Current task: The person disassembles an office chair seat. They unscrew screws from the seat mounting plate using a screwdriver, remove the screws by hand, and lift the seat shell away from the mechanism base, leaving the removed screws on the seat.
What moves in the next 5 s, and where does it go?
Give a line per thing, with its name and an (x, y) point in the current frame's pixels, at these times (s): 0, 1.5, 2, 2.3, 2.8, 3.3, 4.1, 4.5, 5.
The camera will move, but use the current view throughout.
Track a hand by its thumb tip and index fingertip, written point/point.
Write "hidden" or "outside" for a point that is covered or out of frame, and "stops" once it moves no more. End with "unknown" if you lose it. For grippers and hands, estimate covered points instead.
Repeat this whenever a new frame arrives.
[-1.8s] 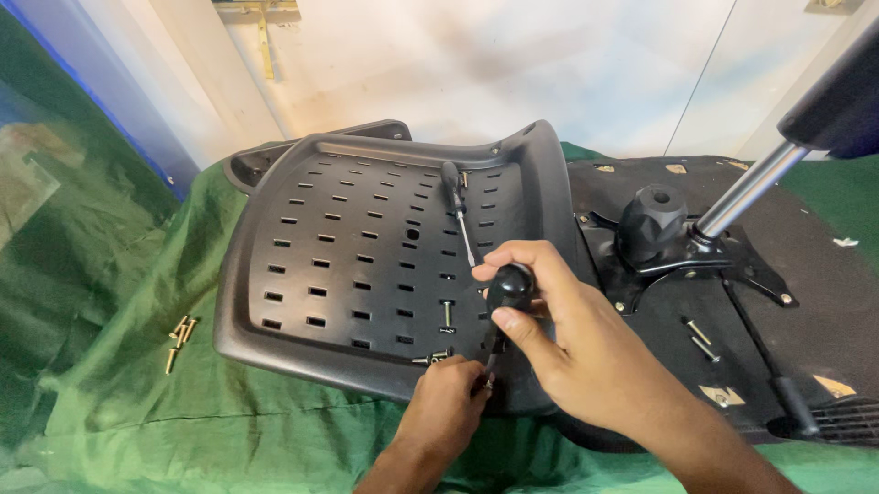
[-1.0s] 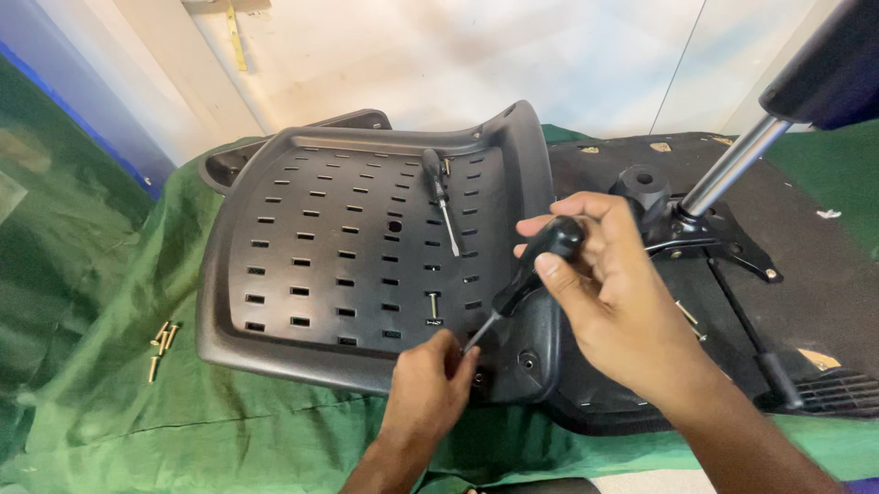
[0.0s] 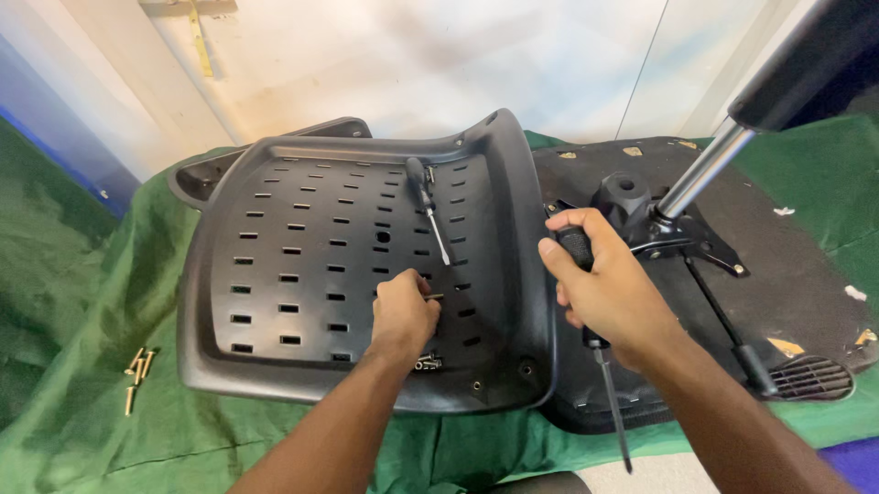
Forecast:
black-handled Phillips screwdriver: (593, 329) (606, 342) (612, 343) (615, 343) (614, 362) (590, 257) (583, 441) (588, 394) (630, 448)
black slotted plastic seat shell: (367, 263) (363, 268) (362, 270) (370, 270) (362, 283) (363, 277) (341, 298) (331, 288) (353, 306)
metal screw: (433, 296) (425, 279) hidden hidden hidden hidden hidden hidden hidden
left hand: (431, 304)/(423, 291) (386, 305)/(379, 289) (373, 411)/(374, 419) (378, 386)/(369, 392) (365, 368)/(335, 377) (370, 372)/(338, 372) (244, 361)/(237, 334) (230, 356)/(225, 324) (230, 327)/(232, 302)
right hand: (542, 249)/(544, 232) (536, 281)/(560, 260) (542, 279)/(572, 249) (538, 277)/(550, 267) (533, 290)/(560, 305) (531, 191)/(545, 204) (530, 342)/(543, 361) (583, 272)/(580, 309) (594, 323)/(599, 352)

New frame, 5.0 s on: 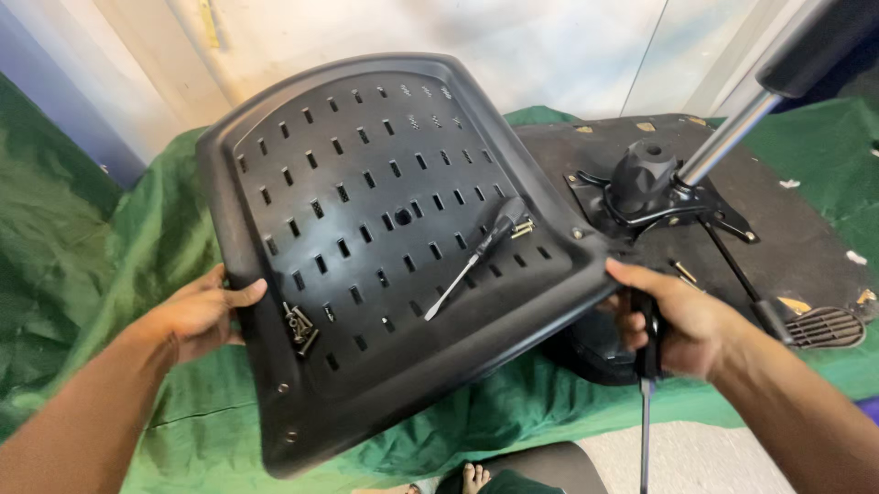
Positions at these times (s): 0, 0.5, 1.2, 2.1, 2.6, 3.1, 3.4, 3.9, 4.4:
black-handled Phillips screwdriver: (647, 368) (676, 387) (707, 344) (753, 230) (833, 142) (767, 161) (764, 160) (741, 166) (754, 155)
black slotted plastic seat shell: (391, 254) (391, 257) (410, 256) (391, 256) stops
metal screw: hidden hidden hidden (640, 254) (642, 266) stops
left hand: (265, 279)/(259, 259) (260, 281)/(252, 265) (518, 228)/(515, 218) (638, 266)/(636, 247) (639, 280)/(637, 266) (638, 283)/(639, 266) (635, 281)/(639, 264) (643, 279)/(645, 271) (646, 283)/(640, 275)
right hand: (613, 263)/(616, 291) (613, 290)/(610, 330) (637, 277)/(630, 281) (722, 174)/(720, 173) outside (790, 81)/(791, 70) (788, 79)/(789, 68) (755, 88)/(753, 82) (770, 75)/(769, 68)

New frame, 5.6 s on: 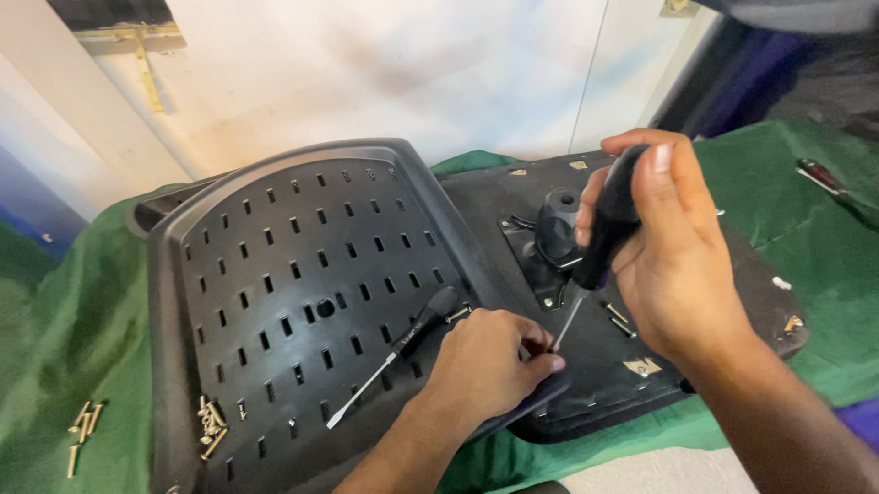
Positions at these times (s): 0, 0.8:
black-handled Phillips screwdriver: (599, 250) (557, 271)
metal screw: (549, 353) (521, 352)
left hand: (556, 369)/(546, 350) (530, 364)/(535, 346)
right hand: (661, 150)/(612, 155) (606, 212)/(574, 181)

